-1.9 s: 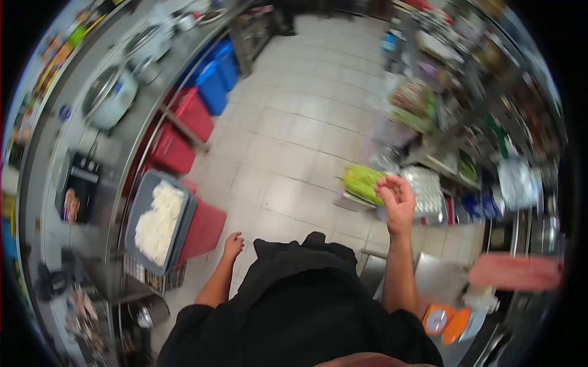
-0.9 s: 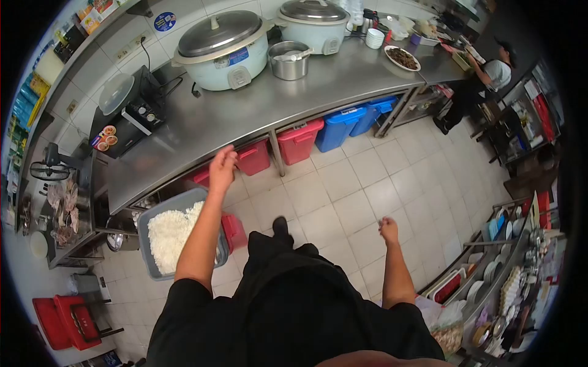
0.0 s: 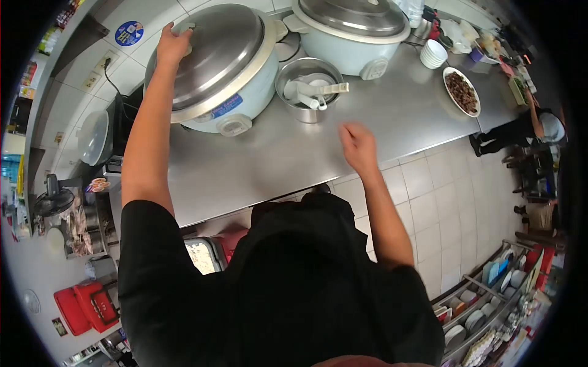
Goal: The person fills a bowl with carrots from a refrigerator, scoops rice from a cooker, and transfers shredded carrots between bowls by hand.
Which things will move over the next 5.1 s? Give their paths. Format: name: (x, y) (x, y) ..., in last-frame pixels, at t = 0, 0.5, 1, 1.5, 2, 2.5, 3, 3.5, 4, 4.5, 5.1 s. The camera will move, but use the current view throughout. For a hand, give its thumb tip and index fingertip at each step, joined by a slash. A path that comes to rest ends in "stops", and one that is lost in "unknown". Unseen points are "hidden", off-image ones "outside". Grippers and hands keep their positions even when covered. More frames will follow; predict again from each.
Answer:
large steel rice cooker lid: (210, 53) (206, 53) (148, 72) (130, 98) (128, 104) (132, 105) (132, 116) (138, 112) (144, 113) (147, 102) (150, 98)
white plastic rice paddle: (308, 91) (303, 83) (213, 45) (209, 61) (195, 32) (216, 68) (210, 34) (214, 78) (228, 43) (216, 71) (311, 60)
left hand: (190, 28)/(172, 25) (182, 32)/(167, 28) (97, 59)/(91, 53) (73, 100)/(67, 95) (70, 111)/(64, 108) (73, 111)/(66, 108) (72, 119)/(66, 116) (77, 116)/(72, 112) (80, 118)/(75, 114) (86, 104)/(79, 99) (94, 92)/(87, 91)
right hand: (343, 129)/(343, 128) (321, 91)/(320, 82) (234, 42)/(218, 36) (224, 50)/(207, 54) (198, 28)/(201, 26) (219, 69)/(215, 60) (213, 31)/(216, 27) (217, 70)/(223, 66) (230, 43)/(235, 40) (220, 65)/(225, 61) (319, 60)/(325, 58)

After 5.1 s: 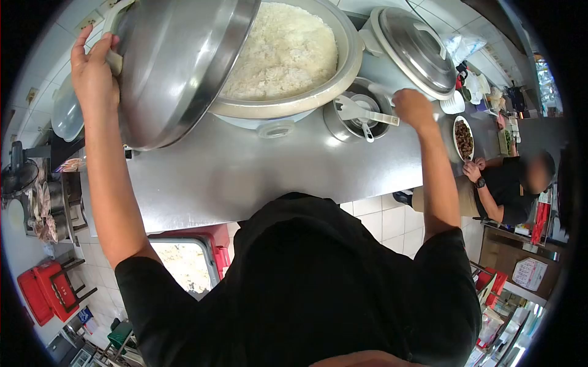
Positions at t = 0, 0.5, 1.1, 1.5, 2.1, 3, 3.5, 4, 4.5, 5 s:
large steel rice cooker lid: (184, 66) (190, 56) (197, 45) (202, 25) (230, 26) (240, 25) (249, 24) (265, 30) (280, 35) (262, 35)
white plastic rice paddle: (381, 92) hidden hidden hidden hidden hidden hidden (360, 105) stops
clump of cooked white rice: hidden hidden hidden hidden (315, 50) (322, 44) (326, 40) (394, 128) (387, 175) (350, 194)
left hand: (108, 34)/(94, 30) (117, 25)/(102, 22) (134, 15)/(117, 11) (149, 5)/outside outside outside outside outside outside (252, 66)/(218, 46)
right hand: (396, 100)/(399, 99) (282, 79)/(271, 68) (309, 82)/(308, 79) (311, 81)/(309, 78) (309, 39)/(309, 41) (325, 23)/(322, 31) (328, 20)/(319, 26) (403, 143)/(387, 114) (399, 179)/(377, 166) (359, 201)/(338, 190)

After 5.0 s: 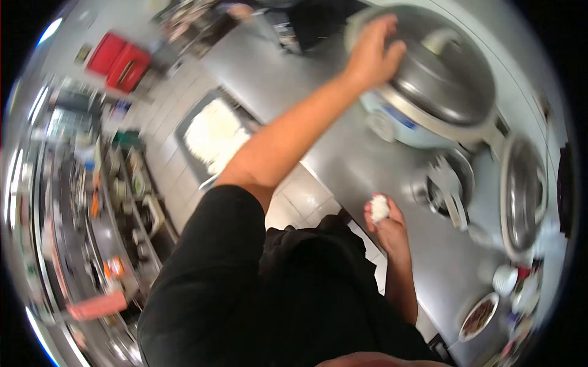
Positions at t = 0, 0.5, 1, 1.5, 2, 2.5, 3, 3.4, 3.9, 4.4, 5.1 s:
clump of cooked white rice: (379, 208) (248, 211) (113, 250) (115, 195) (120, 165) (124, 147) (61, 152) hidden hidden hidden hidden
left hand: (399, 46)/(388, 18) (211, 273)/(209, 271) (203, 261)/(203, 260) (172, 262)/(173, 262) (153, 230)/(155, 232) (126, 201)/(128, 202) (121, 188)/(122, 189) (120, 183)/(122, 184) (123, 185)/(125, 186) (105, 172)/(107, 173) (96, 174)/(98, 175)
right hand: (378, 221)/(375, 195) (253, 222)/(242, 206) (117, 251)/(112, 255) (62, 212)/(64, 218) (83, 187)/(84, 190) (124, 147)/(124, 146) (62, 151)/(62, 153) (62, 153)/(63, 155) (78, 129)/(78, 129) (104, 136)/(103, 133) (89, 156)/(88, 150)

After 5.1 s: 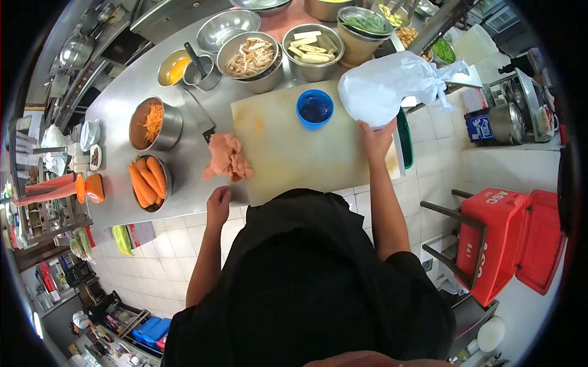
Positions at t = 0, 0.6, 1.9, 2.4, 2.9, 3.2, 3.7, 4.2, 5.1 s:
left hand: (229, 193)/(229, 189) (213, 192)/(209, 184) (173, 211)/(172, 205) (234, 230)/(232, 221) (340, 266)/(342, 260) (373, 269)/(375, 265) (431, 285)/(431, 282) (442, 300)/(442, 297) (477, 323)/(478, 322)
right hand: (361, 122)/(394, 115) (304, 141)/(335, 119) (161, 177)/(163, 170) (306, 270)/(316, 255) (366, 339)/(363, 342) (391, 345)/(391, 345) (408, 361)/(408, 362) outside outside

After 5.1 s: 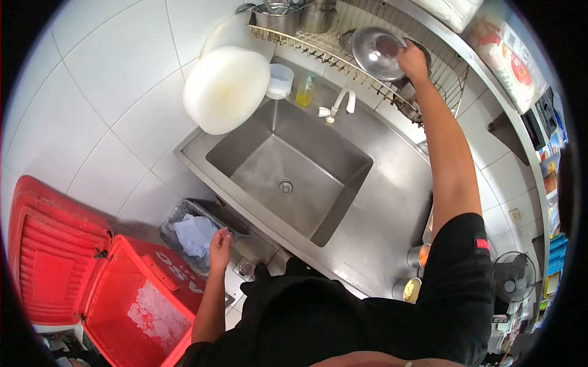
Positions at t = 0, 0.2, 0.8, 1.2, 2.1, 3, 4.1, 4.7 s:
single steel bowl: (379, 53) (378, 44) (293, 208) (282, 211) (278, 220) (271, 223) (243, 230) (320, 247)
stack of steel bowls: (415, 61) (415, 61) (415, 61) (399, 63) (399, 63) (405, 42) (357, 179) (361, 312)
left hand: (228, 236)/(226, 229) (236, 214)/(236, 207) (278, 211)/(277, 206) (265, 216)/(264, 209) (262, 225)/(260, 219) (257, 228)/(255, 221) (233, 240)/(233, 234) (308, 248)/(304, 241)
right hand: (397, 48)/(403, 38) (407, 53)/(407, 47) (370, 126)/(377, 98) (406, 65)/(399, 37) (409, 71)/(403, 40) (421, 52)/(415, 28) (379, 180)/(381, 177) (368, 325)/(369, 319)

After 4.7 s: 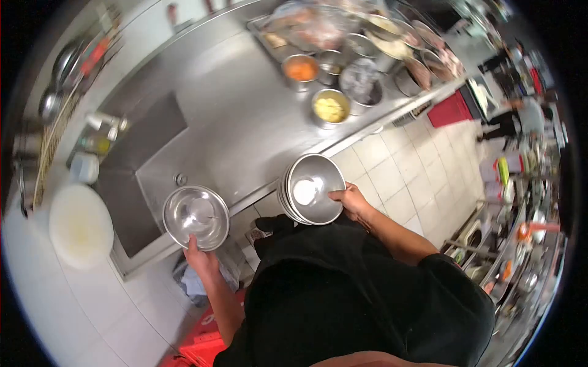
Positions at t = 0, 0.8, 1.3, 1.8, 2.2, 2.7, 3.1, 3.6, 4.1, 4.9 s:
single steel bowl: (196, 218) (438, 165) (471, 167) (498, 191) (504, 199) (513, 203) (521, 212) (522, 230) (523, 235) (520, 241)
stack of steel bowls: (311, 189) (469, 211) (469, 243) (479, 253) (511, 245) (522, 245) (519, 253) (520, 257) (522, 252) (525, 256)
left hand: (189, 235)/(188, 227) (438, 163)/(432, 156) (472, 159)/(469, 156) (500, 185)/(498, 183) (506, 193)/(504, 191) (515, 196)/(513, 195) (523, 207)/(521, 206) (524, 226)/(523, 225) (525, 230)/(524, 230) (523, 236)/(522, 236)
right hand: (329, 194)/(326, 185) (461, 224)/(461, 221) (459, 252)/(457, 255) (471, 258)/(467, 260) (504, 249)/(502, 250) (516, 249)/(515, 249) (513, 254)/(512, 255) (515, 259)/(513, 259) (518, 255)/(515, 255) (520, 264)/(520, 265)

